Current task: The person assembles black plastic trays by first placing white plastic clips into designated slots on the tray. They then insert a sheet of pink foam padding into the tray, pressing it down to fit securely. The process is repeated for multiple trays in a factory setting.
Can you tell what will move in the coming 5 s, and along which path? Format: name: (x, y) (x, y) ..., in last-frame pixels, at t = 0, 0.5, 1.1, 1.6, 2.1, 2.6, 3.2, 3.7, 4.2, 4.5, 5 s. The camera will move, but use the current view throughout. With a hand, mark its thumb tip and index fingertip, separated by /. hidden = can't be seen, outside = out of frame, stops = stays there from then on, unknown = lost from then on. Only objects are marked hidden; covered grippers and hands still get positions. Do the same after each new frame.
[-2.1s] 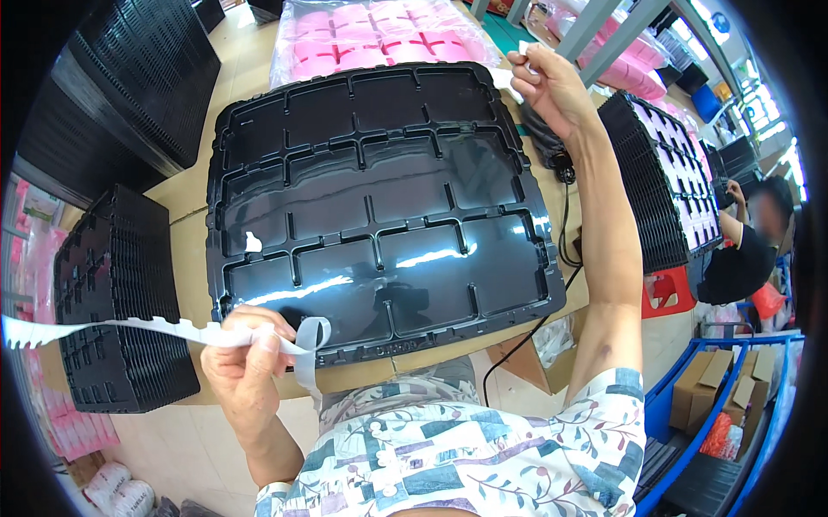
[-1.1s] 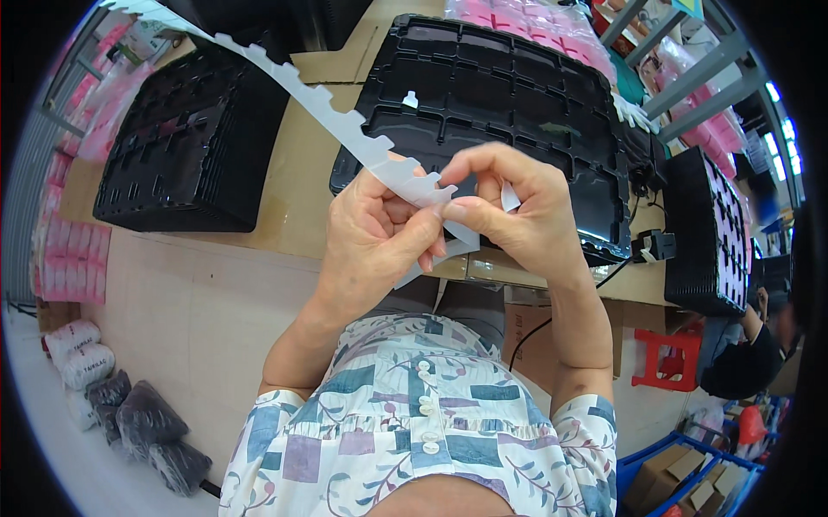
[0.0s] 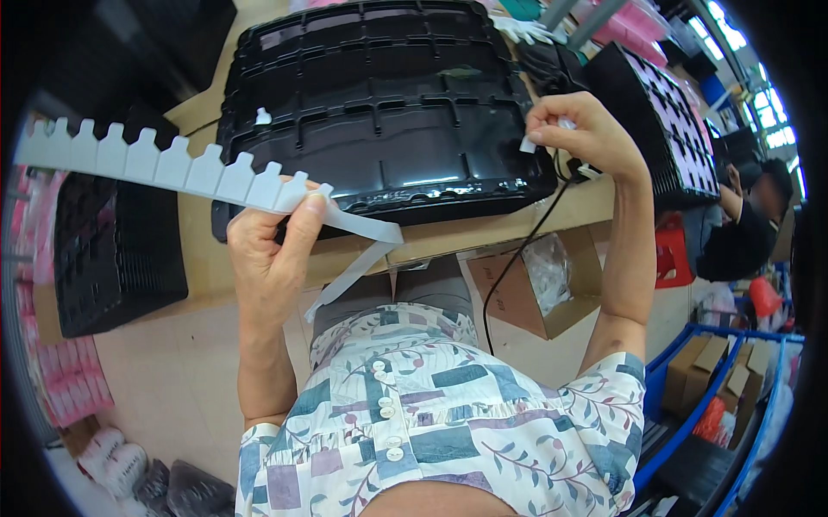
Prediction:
long white strip of tabs: (175, 169) (163, 175) (163, 184) (161, 189) (64, 306) (27, 300) stops
small white tab: (529, 142) (505, 150) (505, 152) hidden hidden hidden hidden hidden hidden hidden hidden
white backing paper scraps: (567, 124) (532, 131) (529, 132) hidden hidden hidden hidden hidden hidden hidden hidden
left hand: (315, 200)/(326, 199) (304, 195)/(318, 194) (301, 198)/(319, 200) (301, 203)/(316, 203) (143, 305)/(109, 307) (250, 118)/(247, 107) (577, 280)/(604, 255) outside/(345, 1) (339, 22)/(332, 17) (325, 17)/(324, 18) outside
right hand: (535, 136)/(540, 138) (510, 137)/(513, 134) (511, 138)/(513, 135) (508, 167)/(516, 162) (581, 282)/(583, 287) (552, 271)/(551, 268) (573, 233)/(566, 220) (601, 218)/(602, 201) outside/(376, 2) (361, 11)/(364, 7) outside

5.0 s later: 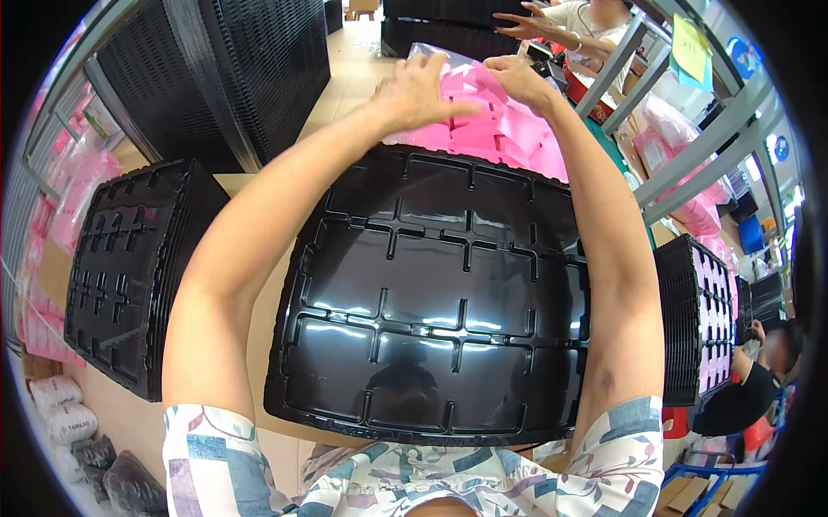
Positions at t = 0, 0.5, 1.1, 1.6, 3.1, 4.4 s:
pink slotted foam sheet: (485, 116) (474, 95) (470, 229) (478, 286) (440, 299) (466, 313)
left hand: (462, 91)/(439, 67) (438, 56)/(432, 48) (356, 273)/(367, 259) (322, 324)/(327, 318) (296, 369)/(325, 356) (292, 395)/(318, 355)
right hand: (477, 74)/(478, 85) (530, 90)/(524, 59) (603, 298)/(602, 272) (591, 370)/(598, 365) (572, 403)/(566, 396) (561, 407)/(562, 403)

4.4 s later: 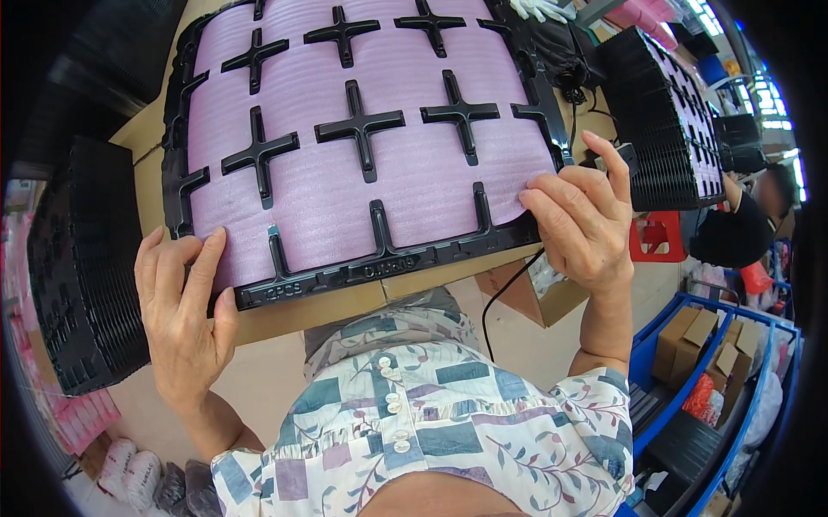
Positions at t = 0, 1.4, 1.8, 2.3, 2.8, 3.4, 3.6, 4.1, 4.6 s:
black plastic tray: (358, 116) (358, 116) (358, 116) (358, 116) (358, 116) (358, 116) (358, 116) (345, 95) (536, 60)
pink slotted foam sheet: (356, 103) (310, 103) (344, 80) (350, 88) (360, 89) (354, 87) (347, 95) (344, 87) (549, 46)
left hand: (214, 294)/(216, 233) (300, 300)/(240, 216) (299, 125)/(266, 57) (294, 80)/(252, 30) (314, 82)/(299, 24) (228, 47)/(224, 39) (215, 66)/(213, 47) (151, 123)/(175, 102) outside
right hand: (538, 201)/(537, 195) (506, 266)/(518, 156) (514, 109)/(505, 67) (455, 67)/(459, 48) (460, 15)/outside outside (479, 20)/(474, 1) (526, 79)/(537, 78) (662, 75)/(647, 75)

